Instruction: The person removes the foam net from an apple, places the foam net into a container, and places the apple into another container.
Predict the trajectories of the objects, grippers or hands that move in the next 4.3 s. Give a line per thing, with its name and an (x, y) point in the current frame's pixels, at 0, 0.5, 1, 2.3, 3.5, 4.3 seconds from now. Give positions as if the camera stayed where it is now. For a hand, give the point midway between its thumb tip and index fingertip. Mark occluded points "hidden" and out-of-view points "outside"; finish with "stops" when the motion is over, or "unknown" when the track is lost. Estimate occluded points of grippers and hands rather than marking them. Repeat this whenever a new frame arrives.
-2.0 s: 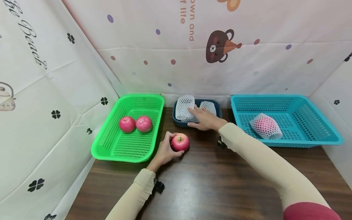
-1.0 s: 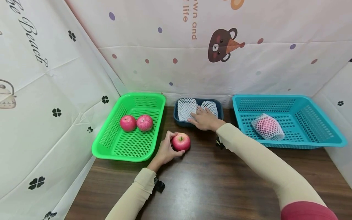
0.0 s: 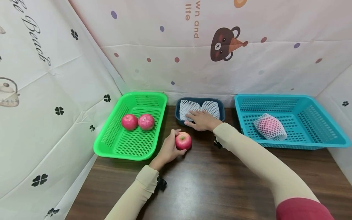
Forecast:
red-yellow apple: (183, 141) (185, 141) (186, 141) (173, 125) (149, 115) (136, 118)
left hand: (184, 142) (187, 141) (187, 142) (174, 127) (151, 116) (136, 119)
right hand: (187, 119) (187, 121) (189, 121) (186, 122) (166, 120) (155, 124)

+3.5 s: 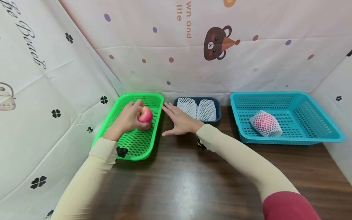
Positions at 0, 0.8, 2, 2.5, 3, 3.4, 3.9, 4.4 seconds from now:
red-yellow apple: (145, 116) (132, 119) (128, 132) stops
left hand: (147, 117) (132, 120) (129, 132) (132, 131) (134, 133) (134, 133) (134, 130) (136, 118)
right hand: (163, 120) (152, 124) (151, 125) unknown

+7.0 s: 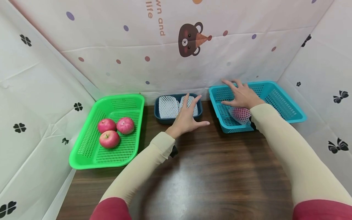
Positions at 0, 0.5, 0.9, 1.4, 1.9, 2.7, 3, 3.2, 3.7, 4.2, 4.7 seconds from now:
pink-red apple: (241, 114) (241, 114) (241, 114) (241, 114) (240, 113) (239, 113) (239, 112) (239, 112) (237, 106) (234, 104) (233, 103)
white foam net: (240, 115) (240, 115) (240, 115) (240, 115) (238, 113) (236, 112) (237, 112) (237, 112) (235, 106) (231, 104) (230, 102)
left hand: (206, 109) (215, 112) (219, 115) (222, 115) (225, 116) (225, 116) (225, 117) (225, 116) (224, 115) (220, 113) (212, 114)
right hand: (225, 91) (229, 98) (231, 102) (235, 106) (239, 107) (238, 107) (238, 107) (238, 107) (237, 105) stops

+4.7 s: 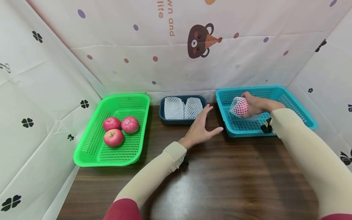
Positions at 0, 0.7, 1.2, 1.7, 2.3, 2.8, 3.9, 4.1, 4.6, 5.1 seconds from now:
pink-red apple: (242, 107) (238, 106) (234, 107) (223, 109) (206, 113) (196, 119) (183, 131) (182, 133) (181, 136) (181, 136)
white foam net: (240, 107) (237, 106) (232, 107) (221, 109) (205, 113) (195, 119) (182, 131) (182, 133) (180, 136) (180, 137)
left hand: (219, 118) (212, 117) (207, 117) (200, 118) (190, 118) (179, 119) (169, 124) (169, 124) (169, 128) (168, 128)
right hand: (244, 107) (241, 107) (235, 108) (225, 109) (207, 113) (198, 118) (185, 131) (184, 133) (183, 136) (182, 137)

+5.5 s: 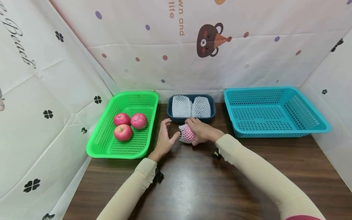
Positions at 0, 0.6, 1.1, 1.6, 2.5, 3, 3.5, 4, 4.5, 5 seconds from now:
white foam net: (187, 134) (188, 134) (188, 134) (189, 133) (190, 131) (190, 131) (193, 131) (196, 133) stops
left hand: (175, 126) (176, 127) (175, 128) (176, 129) (177, 131) (179, 132) (184, 132) (191, 135) (195, 135) (194, 132)
right hand: (189, 134) (190, 134) (189, 135) (191, 134) (202, 132) (206, 132) (207, 132) (208, 132) stops

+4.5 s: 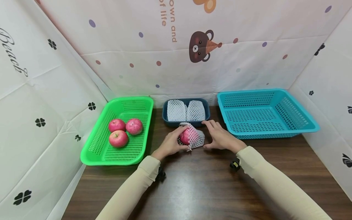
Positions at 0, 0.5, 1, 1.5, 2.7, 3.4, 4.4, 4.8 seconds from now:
pink-red apple: (188, 136) (187, 134) (186, 135) (185, 136) (177, 136) (170, 139) stops
white foam net: (193, 136) (193, 135) (193, 135) (192, 135) (188, 134) (187, 133) (188, 104) (188, 100)
left hand: (190, 138) (190, 136) (188, 136) (186, 136) (180, 137) (172, 140) stops
right hand: (204, 135) (206, 134) (204, 136) (199, 136) (198, 133) (198, 130) (196, 104) (194, 100)

